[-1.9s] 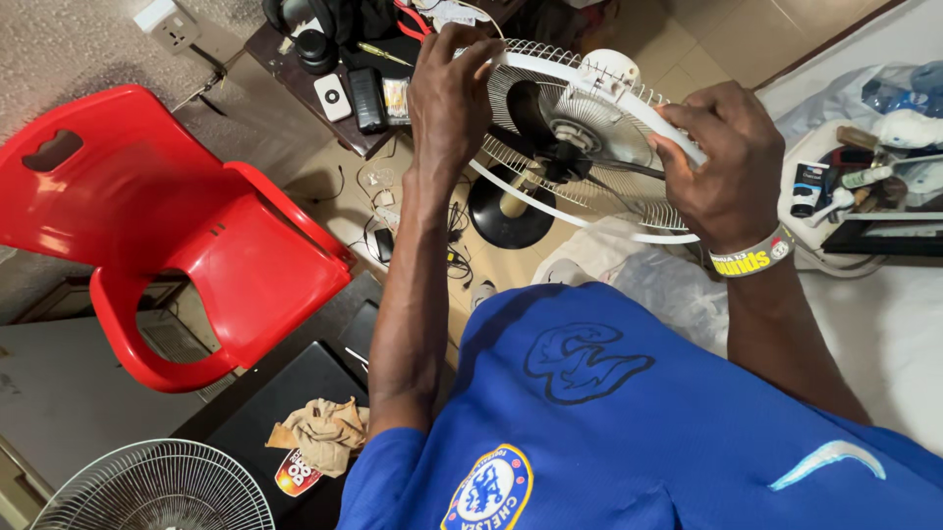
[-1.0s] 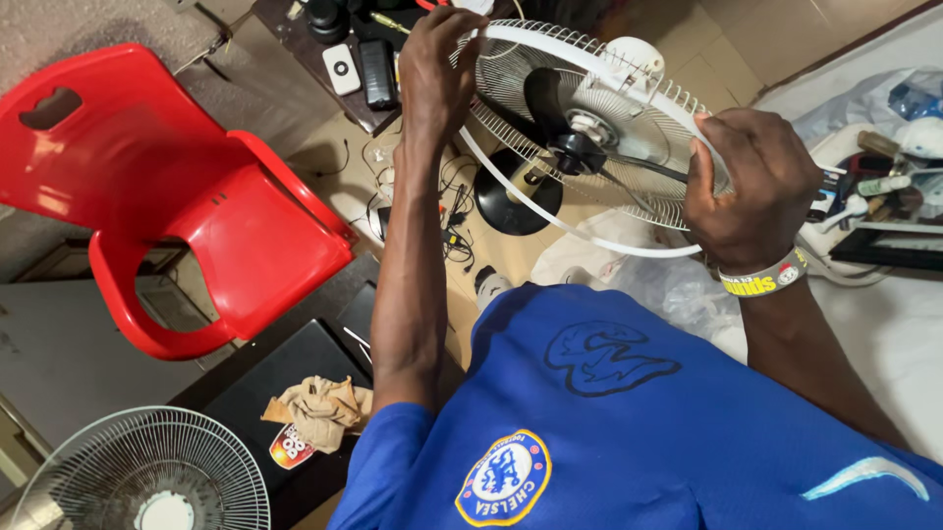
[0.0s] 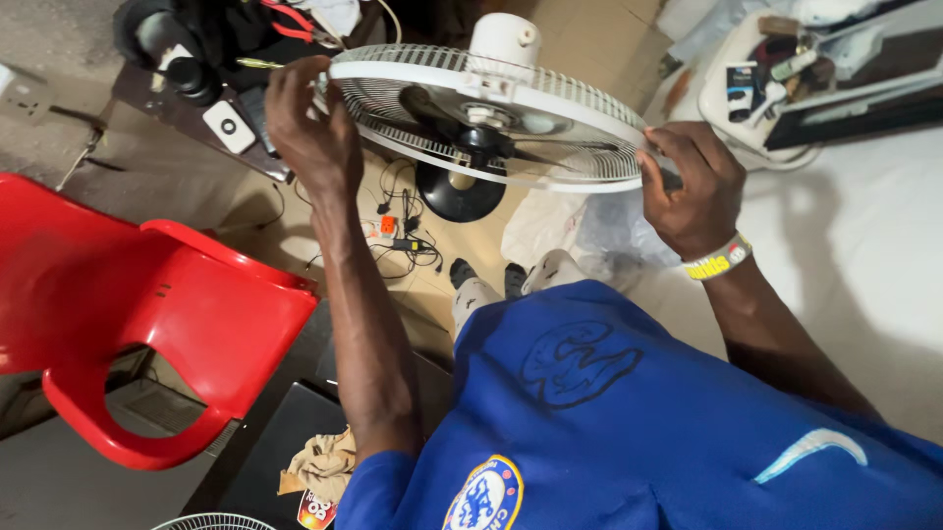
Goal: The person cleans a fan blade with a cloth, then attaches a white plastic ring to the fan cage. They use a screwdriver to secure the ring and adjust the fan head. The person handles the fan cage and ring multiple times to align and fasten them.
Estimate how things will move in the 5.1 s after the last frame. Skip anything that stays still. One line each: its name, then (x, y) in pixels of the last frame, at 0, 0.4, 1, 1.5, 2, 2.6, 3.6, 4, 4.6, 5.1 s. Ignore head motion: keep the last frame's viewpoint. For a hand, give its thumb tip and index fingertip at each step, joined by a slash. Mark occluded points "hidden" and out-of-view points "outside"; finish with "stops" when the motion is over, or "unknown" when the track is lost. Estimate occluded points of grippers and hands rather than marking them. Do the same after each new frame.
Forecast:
white plastic ring: (486, 125) (484, 123) (477, 125) (500, 113) (490, 108) outside stops
round wire front fan grille: (214, 524) (214, 524) (214, 524) (214, 524) (214, 524) (214, 524) outside outside outside (573, 450)
left hand: (324, 76)/(330, 64) (340, 84)/(336, 54) (418, 139)/(383, 130) (548, 202)/(542, 192) (574, 208)/(566, 199) (524, 276)/(513, 267) (363, 524)/(365, 519) outside outside (562, 437)/(537, 398)
right hand: (642, 155)/(653, 137) (663, 164)/(676, 144) (679, 167)/(694, 153) (670, 152)/(685, 139) (660, 159)/(682, 139) (616, 240)/(621, 232) outside (449, 522)/(425, 514) outside (610, 399)/(604, 389)

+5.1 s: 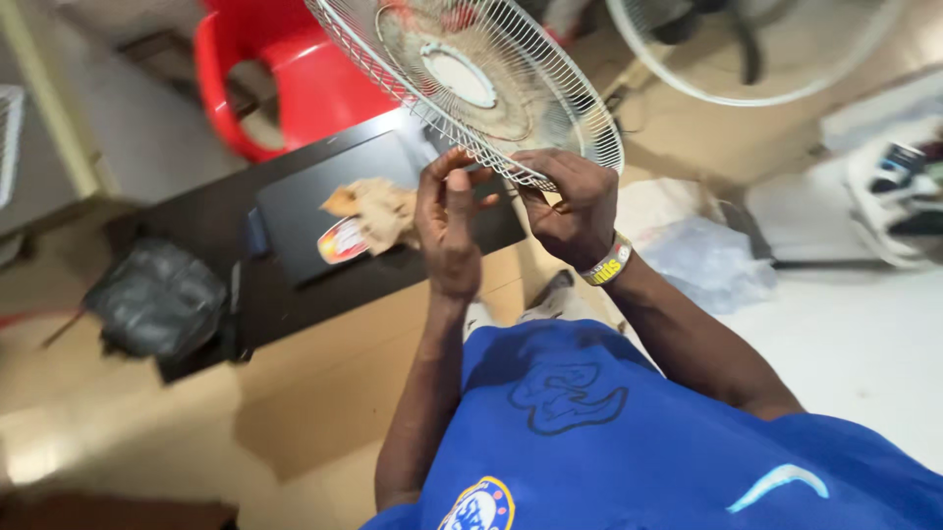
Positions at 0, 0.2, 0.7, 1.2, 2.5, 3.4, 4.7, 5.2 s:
white plastic ring: (751, 29) (751, 29) (751, 29) (751, 29) (751, 29) (751, 29) outside outside
round wire front fan grille: (464, 77) (727, 23) outside outside outside outside outside outside
left hand: (459, 181)/(463, 157) (564, 135)/(563, 121) (589, 73)/(599, 77) (586, 3)/(606, 10) (596, 3)/outside outside (594, 12)/(614, 6) (597, 18)/(620, 10)
right hand: (514, 185)/(516, 162) (662, 158)/(672, 136) (849, 70)/(856, 49) outside outside outside outside outside

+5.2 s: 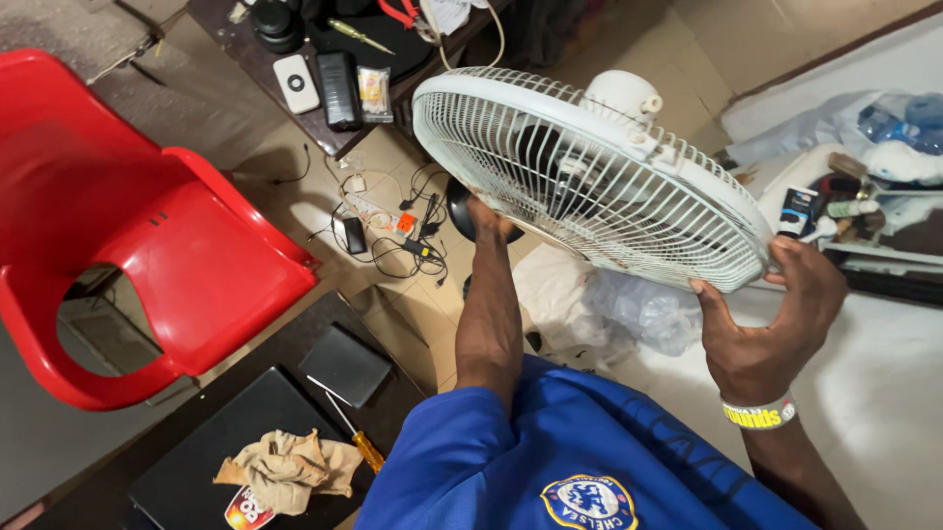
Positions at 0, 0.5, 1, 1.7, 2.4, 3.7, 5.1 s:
white plastic ring: (597, 169) (602, 165) (599, 166) (598, 166) (593, 175) (584, 178) (594, 208)
round wire front fan grille: (586, 191) (581, 185) (577, 186) (576, 189) (572, 192) (572, 186) (563, 202)
left hand: (475, 181)/(495, 166) (478, 177)/(498, 167) (472, 181)/(494, 167) (473, 186)/(493, 174) (476, 179)/(495, 169) (446, 195)/(467, 175) (450, 197)/(470, 176)
right hand: (692, 280)/(777, 248) (700, 278)/(783, 248) (698, 276)/(780, 247) (689, 285)/(749, 264) (688, 281)/(741, 265) (683, 285)/(768, 252) (738, 295)/(762, 278)

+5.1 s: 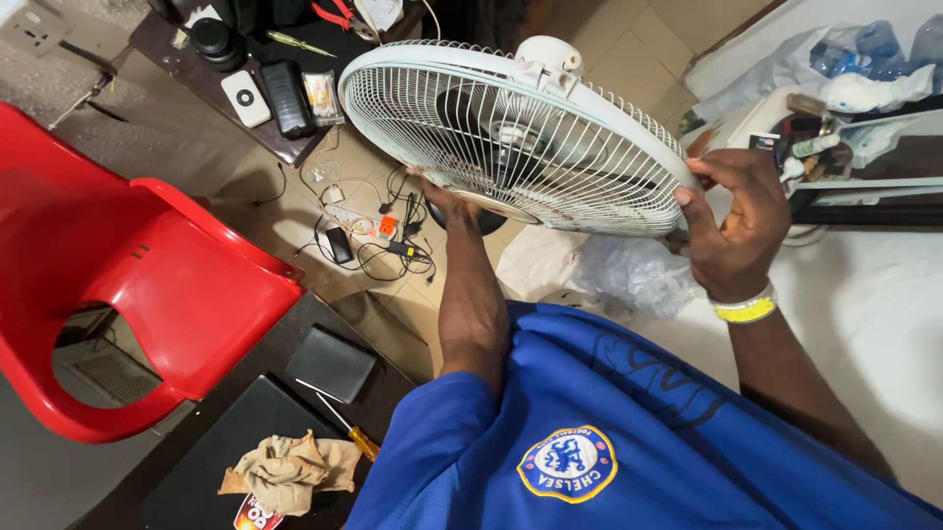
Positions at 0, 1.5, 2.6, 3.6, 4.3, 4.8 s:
white plastic ring: (523, 130) (517, 134) (515, 129) (513, 139) (506, 151) (498, 214)
round wire front fan grille: (513, 147) (510, 166) (515, 168) (518, 173) (520, 177) (509, 222)
left hand: (413, 172)/(431, 150) (413, 178)/(431, 157) (415, 179)/(436, 155) (424, 180)/(445, 161) (426, 185)/(449, 163) (407, 214)/(440, 184)
right hand: (675, 187)/(693, 163) (655, 164)/(682, 160) (656, 159)/(679, 146) (661, 163)/(677, 157) (660, 175)/(664, 161) (644, 235)/(656, 218)

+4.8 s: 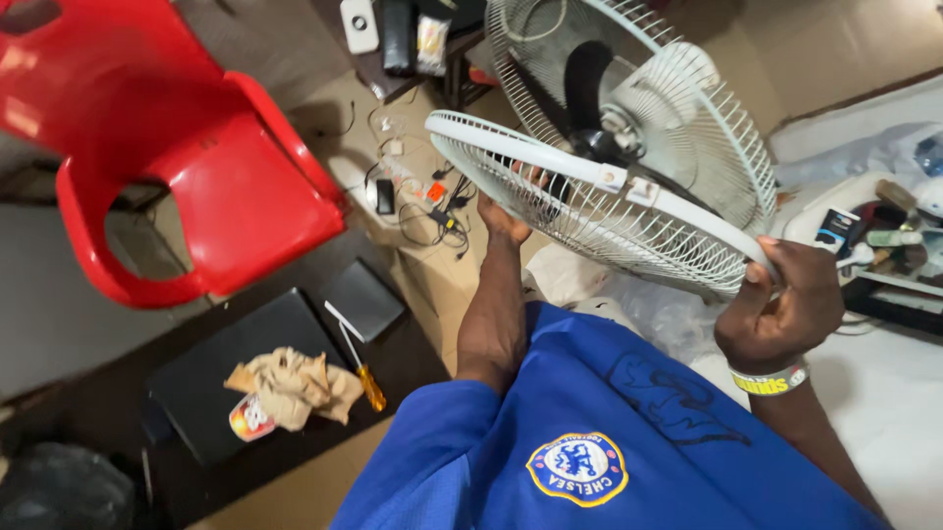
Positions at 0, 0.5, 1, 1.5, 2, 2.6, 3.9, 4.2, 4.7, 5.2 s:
white plastic ring: (604, 194) (588, 330) (671, 414) (644, 474) (624, 453) (525, 503) outside outside outside outside
round wire front fan grille: (589, 213) (578, 307) (692, 497) (643, 499) (613, 478) (531, 509) outside outside (174, 447) (150, 440)
left hand: (481, 178)/(520, 160) (450, 272)/(482, 249) (460, 411)/(454, 380) (521, 481)/(503, 462) (523, 500)/(505, 471) (530, 513)/(500, 490) outside outside outside outside
right hand: (752, 257)/(768, 245) (773, 384)/(785, 354) (856, 453)/(873, 423) (803, 500)/(814, 468) (762, 442)/(764, 419) (649, 509)/(664, 489) (423, 514)/(443, 494) (330, 461)/(341, 456) (228, 322)/(227, 338) (213, 343)/(207, 358)

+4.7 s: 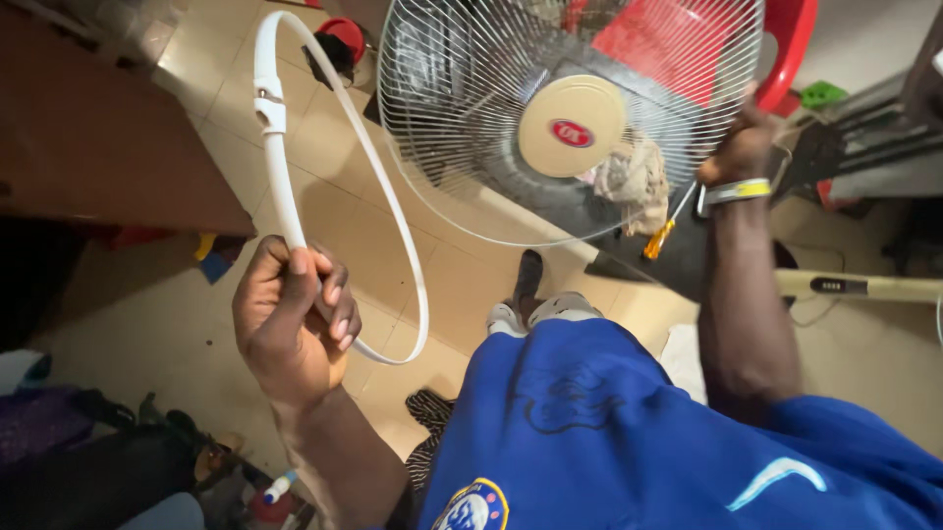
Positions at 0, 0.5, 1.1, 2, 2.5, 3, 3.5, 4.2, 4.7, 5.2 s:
white plastic ring: (342, 188) (318, 110) (369, 80) (416, 89) (439, 123) (494, 261) (528, 457) outside outside outside
round wire front fan grille: (572, 103) (455, 74) (456, 63) (433, 70) (417, 88) stops
screwdriver with amber handle: (670, 222) (670, 222) (670, 222) (670, 222) (670, 222) (634, 253) (659, 417) outside outside outside
left hand: (298, 256)/(316, 272) (294, 129)/(310, 148) (385, 97)/(396, 118) (469, 81)/(470, 104) (486, 114)/(483, 141) (567, 253)/(562, 272) (561, 440)/(553, 447) outside outside outside
right hand: (751, 88)/(730, 96) (587, 82)/(570, 84) (573, 83)/(563, 96) (534, 90)/(546, 112) (586, 146)/(588, 142) (622, 282)/(637, 267) (615, 454)/(616, 432) outside outside outside

